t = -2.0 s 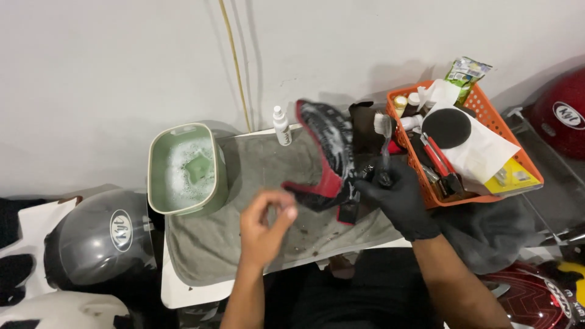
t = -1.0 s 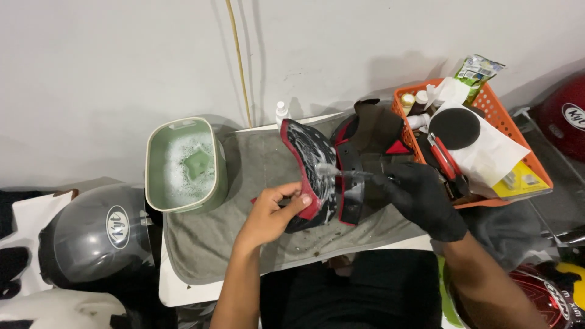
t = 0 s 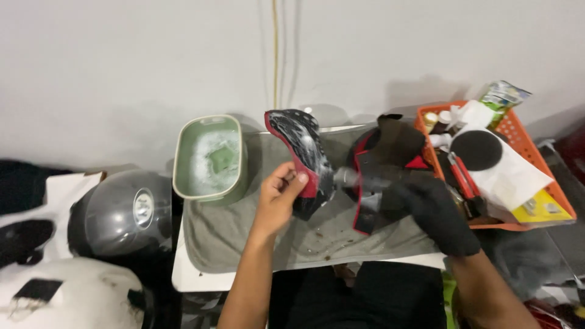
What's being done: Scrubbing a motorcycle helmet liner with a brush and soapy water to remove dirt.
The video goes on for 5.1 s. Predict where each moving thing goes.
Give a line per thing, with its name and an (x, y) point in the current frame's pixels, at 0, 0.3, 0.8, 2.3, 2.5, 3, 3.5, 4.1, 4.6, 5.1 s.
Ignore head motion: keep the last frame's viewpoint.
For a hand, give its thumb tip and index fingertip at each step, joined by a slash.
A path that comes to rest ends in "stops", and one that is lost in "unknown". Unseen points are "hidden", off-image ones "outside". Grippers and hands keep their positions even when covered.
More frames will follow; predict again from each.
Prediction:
black and red helmet pad: (306, 164) (233, 168) (185, 157) (293, 113) (295, 115) (297, 117) (294, 118) (290, 115) (282, 110) (276, 103)
clear toothbrush: (366, 182) (273, 152) hidden (337, 125) (338, 115) (332, 119) (327, 137) (328, 128) (331, 120) (331, 120)
left hand: (306, 176)/(309, 171) (236, 182)/(232, 161) (196, 171)/(184, 152) (295, 132)/(303, 118) (295, 135)/(305, 125) (285, 139)/(297, 128) (282, 135)/(290, 115) (284, 124)/(291, 106) (275, 117)/(282, 99) (268, 114)/(274, 93)
right hand: (394, 185)/(395, 196) (290, 152)/(289, 145) (228, 159)/(232, 146) (359, 118)/(364, 124) (366, 117)/(371, 121) (359, 120)/(363, 127) (346, 132)/(355, 133) (357, 122)/(360, 128) (360, 113)/(367, 127) (360, 119)/(364, 128)

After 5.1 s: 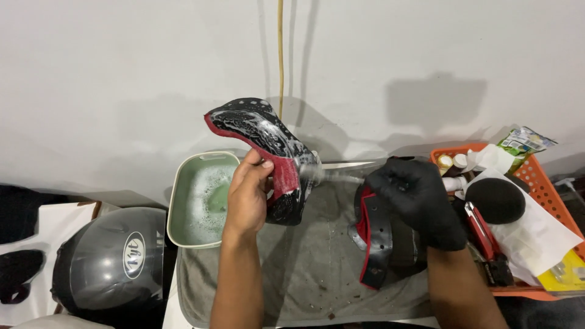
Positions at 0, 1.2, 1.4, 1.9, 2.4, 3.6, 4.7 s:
black and red helmet pad: (279, 154) (272, 149) (273, 152) (268, 159) (264, 161) stops
clear toothbrush: (338, 176) (327, 208) (329, 192) (328, 200) (330, 209) (336, 204) (320, 218)
left hand: (270, 166)/(277, 142) (258, 152)/(259, 135) (253, 151)/(258, 142) (244, 146)/(251, 159) (235, 146)/(249, 149) (233, 146)/(251, 143) (234, 147)/(242, 160)
right hand: (370, 178)/(375, 188) (349, 196)/(359, 198) (357, 189)/(365, 186) (351, 192)/(358, 193) (349, 203)/(360, 201) (355, 197)/(367, 196) (339, 213)/(350, 210)

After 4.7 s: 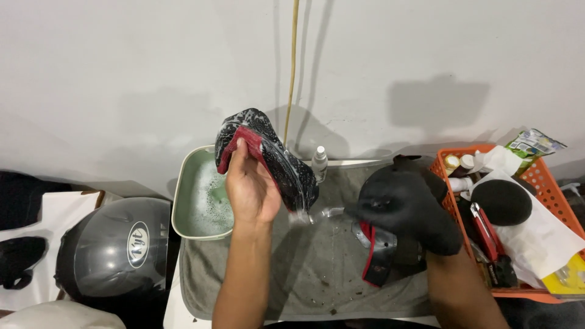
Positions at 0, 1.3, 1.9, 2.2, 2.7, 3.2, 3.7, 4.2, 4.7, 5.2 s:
black and red helmet pad: (271, 154) (270, 138) (268, 135) (269, 134) (275, 141) (284, 143) (287, 146) (291, 149) (293, 154) (298, 158)
clear toothbrush: (327, 213) (333, 195) (324, 185) (324, 186) (336, 179) (330, 185) (338, 178) (343, 186) (353, 171) (353, 175)
left hand: (243, 139)/(251, 153) (245, 147)/(248, 157) (261, 143)/(248, 148) (261, 142)/(247, 150) (260, 143)/(252, 146) (284, 155)/(269, 138) (276, 149)/(272, 134) (287, 161)/(283, 138) (290, 164)/(288, 138) (297, 175)/(301, 146)
right hand: (347, 209)/(358, 206) (351, 194)/(368, 194) (350, 186)/(365, 190) (351, 193)/(364, 195) (366, 184)/(373, 185) (362, 187)/(369, 188) (371, 180)/(375, 180) (370, 182)/(374, 185) (385, 167)/(388, 180) (387, 163)/(396, 171)

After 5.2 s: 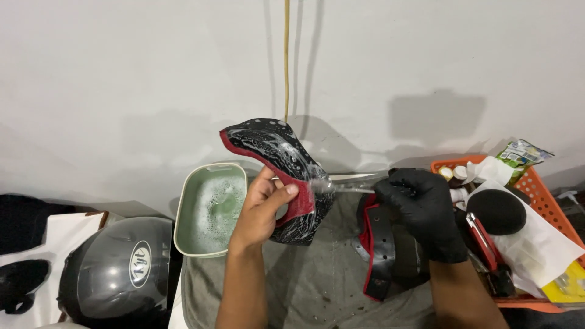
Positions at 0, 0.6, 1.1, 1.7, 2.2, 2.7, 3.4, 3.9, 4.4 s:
black and red helmet pad: (292, 174) (309, 191) (316, 198) (323, 217) (328, 224) (330, 226) (325, 221) stops
clear toothbrush: (346, 188) (344, 214) (348, 219) (347, 192) (343, 187) (343, 190) (338, 186) (339, 190) (345, 172)
left hand: (292, 190)/(296, 162) (308, 219)/(323, 199) (314, 227)/(310, 227) (311, 239)/(321, 234) (307, 249)/(329, 239) (313, 243)/(331, 232) (318, 238)/(322, 221) (314, 235)/(322, 217) (309, 243)/(305, 246)
right hand: (378, 176)/(387, 184) (377, 203)/(392, 210) (382, 212)/(396, 219) (377, 189)/(385, 194) (371, 184)/(380, 194) (373, 192)/(374, 199) (370, 182)/(378, 194) (369, 185)/(380, 192) (375, 177)/(385, 193)

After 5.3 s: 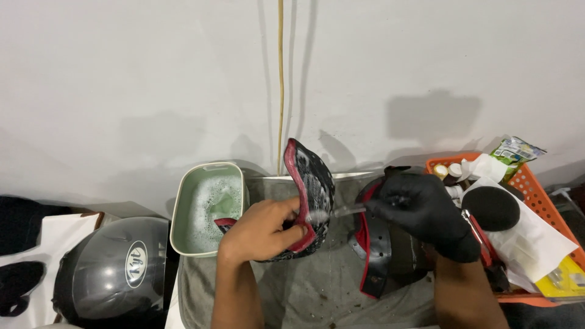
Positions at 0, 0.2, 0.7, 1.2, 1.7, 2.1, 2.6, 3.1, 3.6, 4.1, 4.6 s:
black and red helmet pad: (311, 207) (308, 206) (152, 176) (125, 192) (193, 179) (255, 189) (260, 184) (283, 190) (280, 193) (290, 205) (294, 211)
clear toothbrush: (343, 212) (340, 215) (294, 197) (271, 205) (253, 211) (284, 198) (331, 178) (327, 199) (324, 204) (338, 212) (340, 211)
left hand: (303, 228)/(314, 215) (299, 225)/(310, 213) (154, 190)/(147, 179) (121, 207)/(127, 185) (193, 215)/(211, 185) (247, 230)/(259, 213) (253, 214)/(264, 209) (271, 217)/(280, 213) (270, 220)/(282, 216) (278, 239)/(277, 237) (281, 244)/(279, 244)
right hand: (367, 201)/(384, 205) (364, 204)/(380, 206) (323, 204)/(323, 193) (226, 206)/(224, 194) (256, 205)/(270, 207) (276, 199)/(282, 196) (361, 178)/(366, 195) (354, 190)/(367, 199) (352, 195)/(361, 201) (356, 201)/(368, 206) (357, 199)/(368, 209)

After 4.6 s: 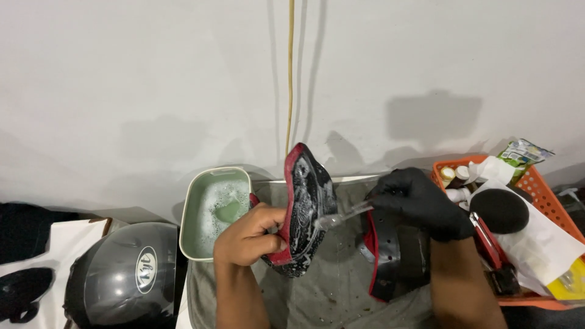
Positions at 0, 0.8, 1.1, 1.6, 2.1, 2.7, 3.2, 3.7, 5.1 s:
black and red helmet pad: (304, 213) (299, 214) (301, 214) (308, 223) (327, 232) (324, 231) (322, 228) (318, 219) (311, 199)
clear toothbrush: (349, 213) (346, 209) (347, 172) (348, 182) (361, 189) (363, 214) (359, 215) (351, 196) (337, 210)
left hand: (293, 246)/(290, 246) (289, 249)/(287, 247) (286, 245)/(289, 246) (290, 252)/(289, 250) (305, 258)/(298, 257) (296, 257)/(291, 253) (295, 254)/(292, 252) (301, 243)/(291, 242) (291, 223)/(310, 214)
right hand: (366, 200)/(377, 211) (366, 199)/(376, 202) (374, 171)/(381, 191) (371, 181)/(380, 194) (382, 186)/(387, 192) (382, 199)/(373, 202) (379, 203)/(376, 203) (377, 189)/(383, 198) (364, 204)/(370, 206)

